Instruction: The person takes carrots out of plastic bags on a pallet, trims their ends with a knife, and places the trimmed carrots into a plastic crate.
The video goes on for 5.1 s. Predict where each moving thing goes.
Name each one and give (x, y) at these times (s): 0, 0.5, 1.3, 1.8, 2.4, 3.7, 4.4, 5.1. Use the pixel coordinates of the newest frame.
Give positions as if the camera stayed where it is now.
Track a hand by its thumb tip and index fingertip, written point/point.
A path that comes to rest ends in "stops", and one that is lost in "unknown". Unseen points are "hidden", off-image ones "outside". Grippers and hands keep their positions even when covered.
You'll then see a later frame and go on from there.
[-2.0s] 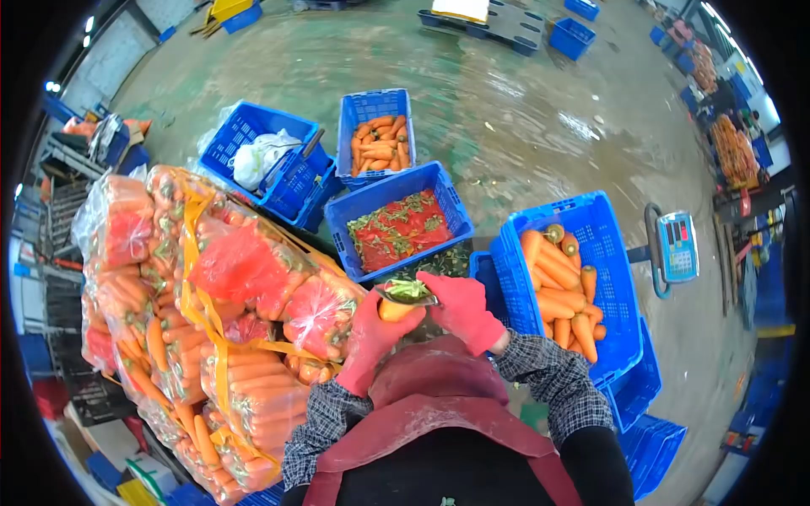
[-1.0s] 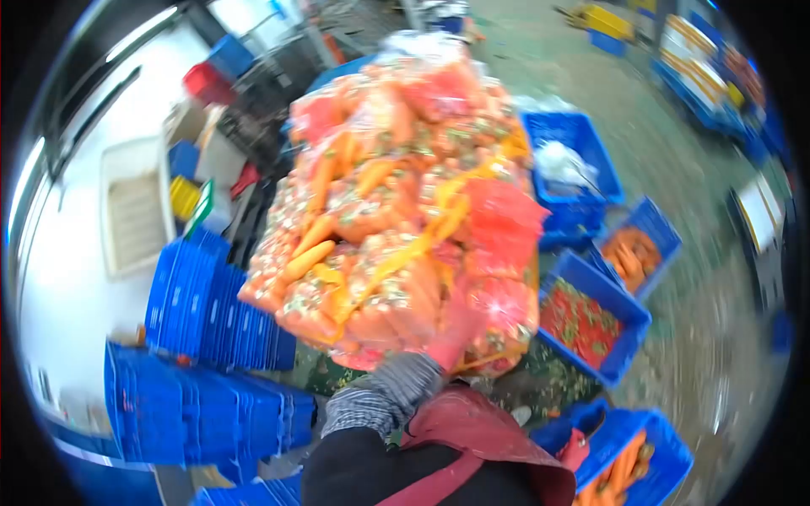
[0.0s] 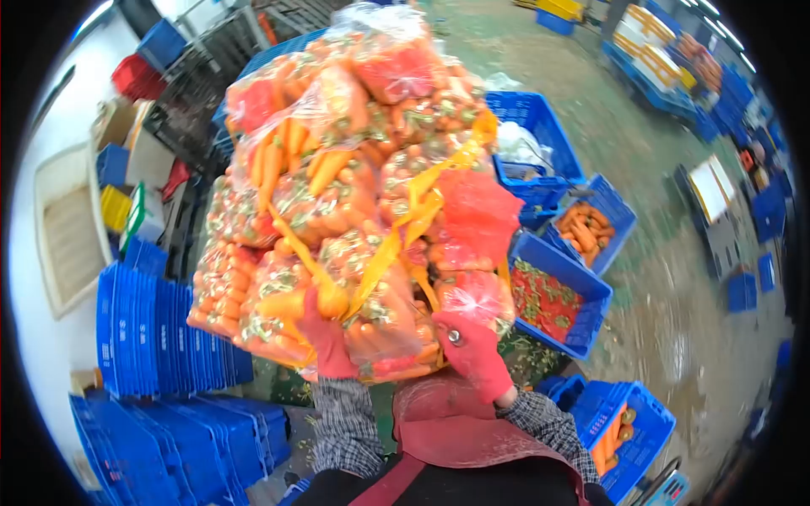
small curved knife: (448, 331) (491, 356) (552, 358) (572, 358) (492, 289) (575, 366) (555, 332) (530, 296)
carrot: (314, 302) (475, 363) (644, 468) hidden hidden hidden hidden hidden
carrot: (270, 171) (270, 171) (270, 171) (270, 171) (300, 173) (574, 380) hidden hidden
left hand: (321, 294)/(305, 284) (450, 349)/(443, 327) (631, 470)/(638, 458) (345, 252)/(332, 244) (291, 165)/(289, 166) (567, 401)/(571, 372) (627, 449)/(634, 435) (354, 190)/(340, 177)
right hand: (445, 332)/(441, 317) (500, 365)/(503, 346) (576, 412)/(573, 411) (557, 362)/(556, 364) (482, 307)/(483, 303) (578, 379)/(584, 370) (571, 395)/(568, 397) (518, 315)/(520, 314)

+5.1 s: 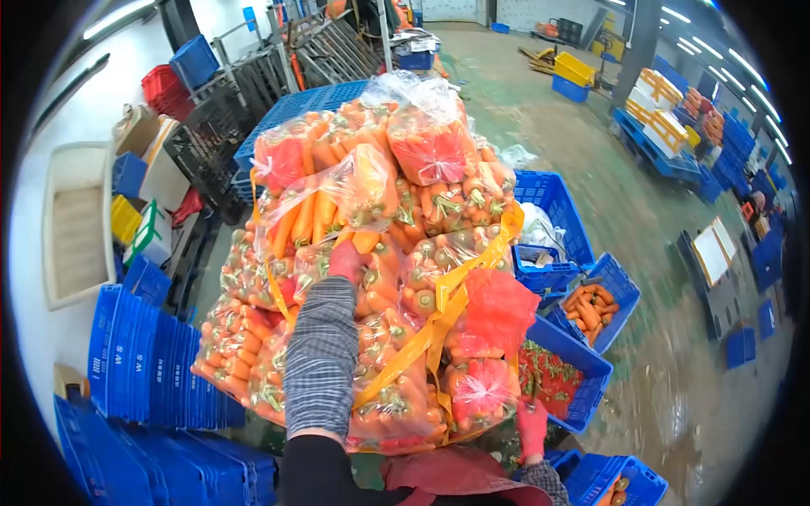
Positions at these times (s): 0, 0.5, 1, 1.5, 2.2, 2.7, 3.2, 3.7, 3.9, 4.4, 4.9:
small curved knife: (534, 386) (527, 379) (556, 411) (572, 429) (524, 405) (459, 367) hidden hidden hidden hidden (368, 160)
carrot: (362, 239) (499, 392) (630, 483) hidden hidden hidden hidden hidden hidden hidden hidden
carrot: hidden hidden hidden (355, 224) (308, 193) (421, 348) (625, 481) (657, 500) hidden hidden hidden
left hand: (373, 270)/(359, 254) (496, 418)/(492, 382) (618, 500)/(616, 487) (540, 391)/(541, 375) (327, 209)/(325, 205) (437, 385)/(429, 356) (568, 485)/(586, 459) outside/(635, 495) (550, 396)/(550, 379) (321, 188)/(331, 184) (301, 202)/(296, 198)
right hand: (521, 404)/(522, 402) (538, 386)/(539, 374) (566, 460)/(565, 461) (556, 434)/(553, 436) (500, 388)/(514, 387) (476, 378)/(472, 351) (549, 451)/(550, 449) (557, 472)/(555, 473) (556, 458)/(551, 462) (523, 387)/(530, 387) (369, 169)/(387, 166)

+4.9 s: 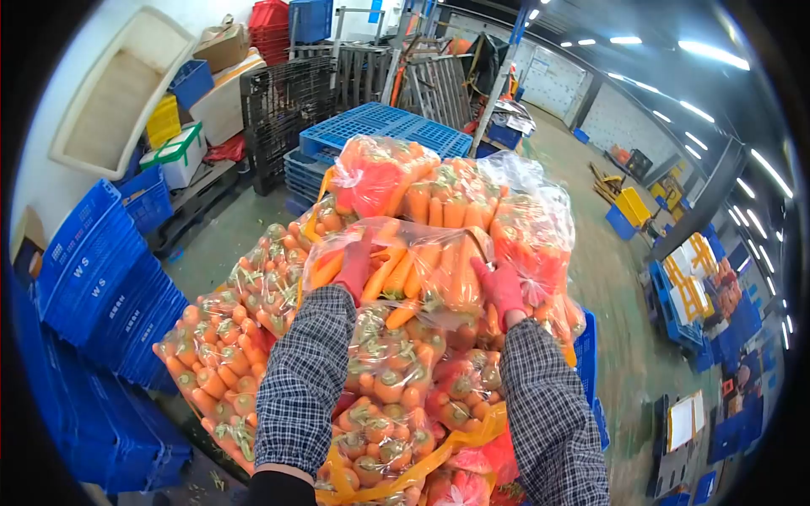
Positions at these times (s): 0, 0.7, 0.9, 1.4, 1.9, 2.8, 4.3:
small curved knife: (480, 249) (525, 290) (535, 299) (482, 412) outside hidden outside
opened clear plastic carrot bag: (411, 266) (421, 294) (428, 308) stops
carrot: hidden (378, 328) (364, 347) (395, 355) outside hidden hidden
carrot: hidden (284, 378) (284, 378) (284, 378) (284, 378) hidden outside
left hand: (378, 250)/(371, 238) (380, 244)/(377, 239) (384, 321)/(382, 295) (397, 381)/(387, 339) outside unknown
right hand: (479, 262)/(493, 266) (521, 293)/(516, 295) (518, 310)/(526, 314) (477, 409)/(488, 395) outside outside outside

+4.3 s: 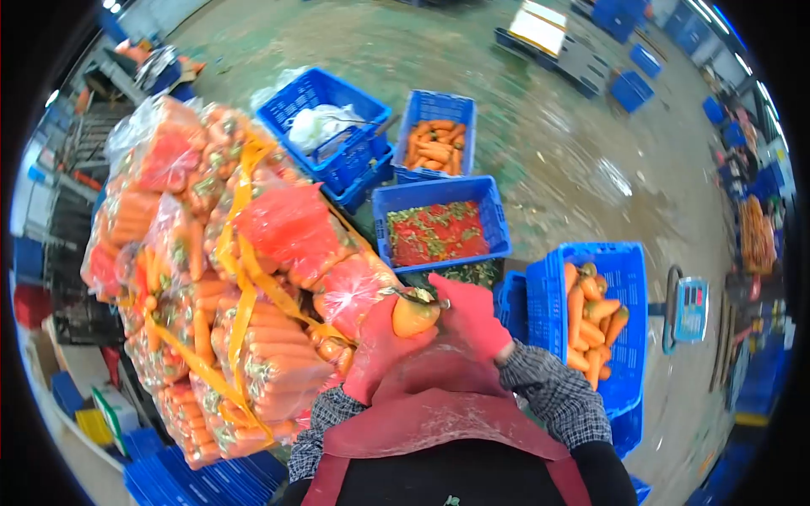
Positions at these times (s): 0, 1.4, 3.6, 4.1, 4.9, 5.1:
small curved knife: (418, 299) (471, 280) hidden (440, 252) (347, 275) (409, 275)
carrot: hidden hidden hidden (160, 292) (359, 287) (401, 292)
left hand: (432, 332)/(412, 295) (200, 333)/(188, 329) (397, 252)/(396, 245) (168, 287)/(163, 287) (357, 311)/(325, 288) (404, 314)/(374, 285)
right hand: (441, 306)/(434, 278) (451, 280)/(452, 271) (579, 316)/(578, 307) (432, 262)/(421, 262) (370, 281)/(356, 261) (430, 288)/(422, 264)

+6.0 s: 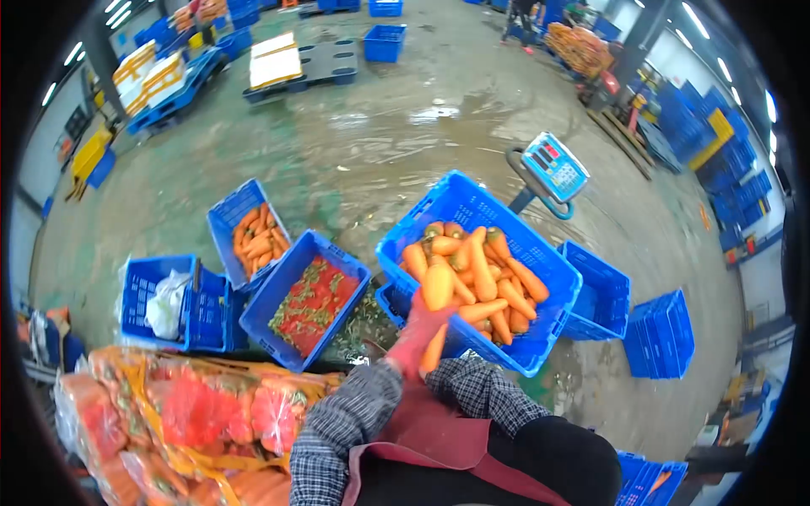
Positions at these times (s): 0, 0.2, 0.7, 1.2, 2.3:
small curved knife: (376, 348) (364, 352) (333, 363) (292, 405) (255, 437)
carrot: (437, 291) (464, 283) (464, 283) hidden hidden
carrot: hidden hidden hidden outside (260, 454)
left hand: (456, 310)/(424, 289) (433, 313)/(417, 292) (219, 429)/(214, 424) outside (271, 469)/(238, 455)
right hand: (381, 356)/(385, 365) (384, 355)/(388, 365) (341, 380)/(350, 387) (301, 424)/(309, 422) (258, 426)/(243, 418)

